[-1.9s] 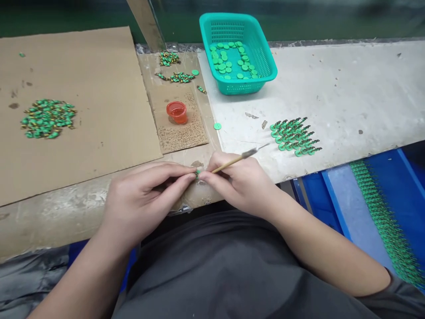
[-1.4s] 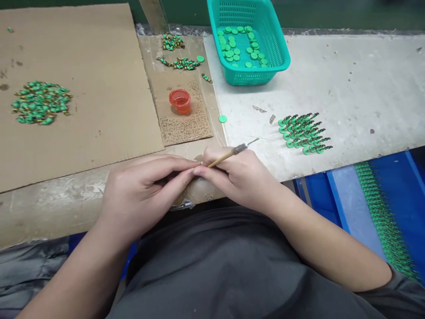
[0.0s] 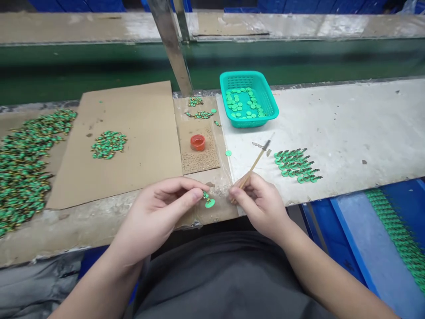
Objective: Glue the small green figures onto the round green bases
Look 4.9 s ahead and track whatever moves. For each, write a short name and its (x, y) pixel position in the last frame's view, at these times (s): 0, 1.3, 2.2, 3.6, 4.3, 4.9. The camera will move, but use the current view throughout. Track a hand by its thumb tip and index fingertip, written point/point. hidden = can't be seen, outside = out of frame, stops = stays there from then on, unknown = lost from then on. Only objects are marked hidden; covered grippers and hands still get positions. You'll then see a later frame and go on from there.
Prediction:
wooden glue applicator stick: (254, 166) outside (386, 188) (211, 115) (228, 148) (231, 179)
round green base: (228, 153) (228, 153) (208, 186) (202, 188) stops
left hand: (211, 190)/(205, 195) (297, 173)/(293, 172) (201, 189)/(200, 189) (191, 210)/(202, 203) (190, 211)/(205, 200) (192, 209)/(205, 197)
right hand: (227, 188)/(237, 197) outside (423, 174)/(348, 172) (192, 129)/(196, 139) (198, 155)/(202, 163) (202, 178)/(202, 184)

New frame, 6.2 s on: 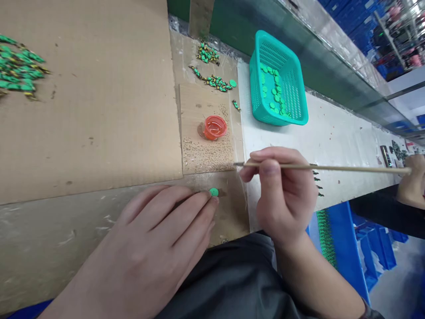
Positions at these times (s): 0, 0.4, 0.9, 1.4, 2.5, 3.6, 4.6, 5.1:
wooden glue applicator stick: (319, 167) (274, 82) (267, 82) (337, 100) (286, 203) (282, 195) (270, 262) (279, 228)
round green base: (214, 192) (213, 192) (213, 192) (213, 192) (214, 192) (214, 192) (220, 206) (217, 204)
left hand: (205, 229)/(216, 207) (203, 227)/(213, 209) (203, 227)/(214, 209) (203, 229)/(213, 209) (202, 237)/(216, 208) (202, 236)/(217, 207) (212, 227)/(224, 215) unknown
right hand: (263, 163)/(253, 159) (218, 108)/(231, 132) (214, 107)/(228, 133) (233, 119)/(240, 143) (216, 198)/(226, 211) (219, 192)/(227, 208) (241, 228)/(227, 225) (261, 233)/(234, 232)

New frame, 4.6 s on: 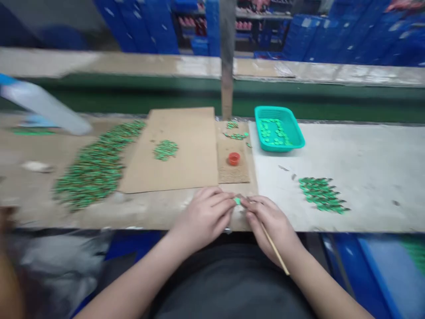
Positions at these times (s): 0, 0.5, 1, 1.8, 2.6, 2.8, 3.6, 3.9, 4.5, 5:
wooden glue applicator stick: (267, 236) (267, 207) (266, 188) (297, 254) (273, 185) (279, 180) (284, 188) (286, 188) (281, 190) (273, 181)
small green and gold figure: hidden hidden hidden (244, 261) (233, 194) (234, 195) (238, 196) (237, 196) (240, 196) (241, 197)
left hand: (231, 210)/(239, 206) (135, 139)/(126, 137) (139, 129)/(132, 137) (247, 258)/(252, 261) (235, 193)/(229, 194) (235, 196)/(231, 195) (236, 194)/(235, 193) (236, 194)/(235, 193) (238, 197)/(240, 197) (237, 198)/(238, 197)
right hand: (247, 211)/(236, 205) (252, 206)/(241, 210) (250, 183)/(236, 197) (253, 275)/(264, 246) (272, 199)/(258, 160) (272, 186)/(260, 171) (260, 193)/(258, 201) (259, 193)/(258, 201) (258, 194)/(258, 202) (244, 193)/(243, 205)

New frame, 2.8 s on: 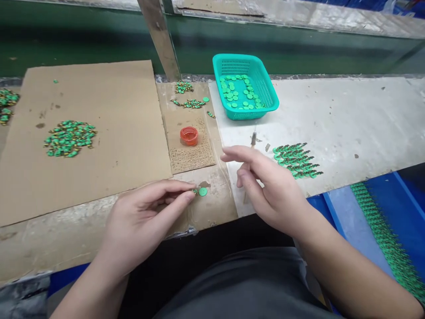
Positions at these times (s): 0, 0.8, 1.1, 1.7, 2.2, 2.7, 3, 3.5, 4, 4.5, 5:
wooden glue applicator stick: (250, 163) (258, 169) (260, 168) (255, 171) (245, 162) (233, 165) (217, 173) (252, 152) (231, 152) (210, 156) (232, 148)
small green and gold figure: (196, 191) (202, 190) (201, 190) (204, 190) stops
left hand: (195, 194)/(192, 190) (198, 189)/(198, 186) (198, 188)/(198, 186) (201, 192)/(204, 192) (200, 193)/(202, 191) (198, 192)/(202, 190) (195, 194)/(200, 193) (194, 196)/(201, 189) (199, 194)/(199, 199) (200, 193)/(198, 197) (200, 193)/(200, 195)
right hand: (242, 171)/(222, 154) (229, 181)/(229, 191) (229, 181)/(229, 190) (227, 183)/(229, 191) (207, 186)/(210, 200) (200, 191)/(197, 198) (195, 195)/(193, 197) (213, 180)/(219, 190) (199, 188)/(202, 196) stops

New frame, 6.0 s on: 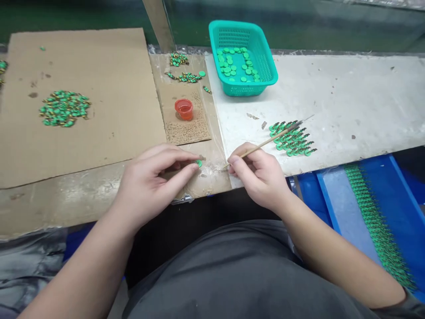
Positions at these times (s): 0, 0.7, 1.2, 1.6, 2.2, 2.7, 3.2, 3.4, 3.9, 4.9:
wooden glue applicator stick: (267, 142) (255, 151) (257, 151) (258, 151) (254, 146) (234, 138) (232, 142) (222, 146) (270, 133) outside
round green base: (199, 164) (189, 173) (192, 112) (190, 103) (201, 155) (201, 155) (200, 155) (198, 157) (198, 158) (291, 148)
small green and gold figure: (191, 163) (181, 162) (184, 96) (182, 78) (198, 153) (199, 155) (198, 155) (198, 155) (196, 155) hidden
left hand: (196, 164)/(200, 161) (189, 144)/(180, 169) (199, 67)/(195, 110) unknown
right hand: (228, 157)/(230, 168) (226, 163)/(227, 176) (227, 161)/(226, 174) (229, 159)/(226, 170) (226, 161)/(224, 165) (201, 154)/(209, 163) (200, 153)/(206, 165) (197, 155)/(204, 166) (229, 151)/(232, 161) outside

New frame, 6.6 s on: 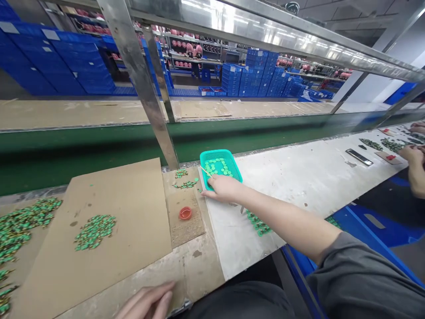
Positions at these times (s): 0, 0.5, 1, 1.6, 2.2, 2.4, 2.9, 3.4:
wooden glue applicator stick: (207, 175) (211, 170) (209, 192) (288, 193) (295, 240) (260, 254) (232, 254) (240, 255)
round green base: hidden hidden (220, 249) (222, 248) (202, 261) (194, 266) stops
right hand: (200, 195)/(210, 190) (205, 180)/(213, 189) (207, 213)/(207, 210) (264, 207)/(257, 198) (294, 238)/(278, 237) (262, 249)/(245, 256) (225, 250)/(229, 254) (219, 261)/(228, 260)

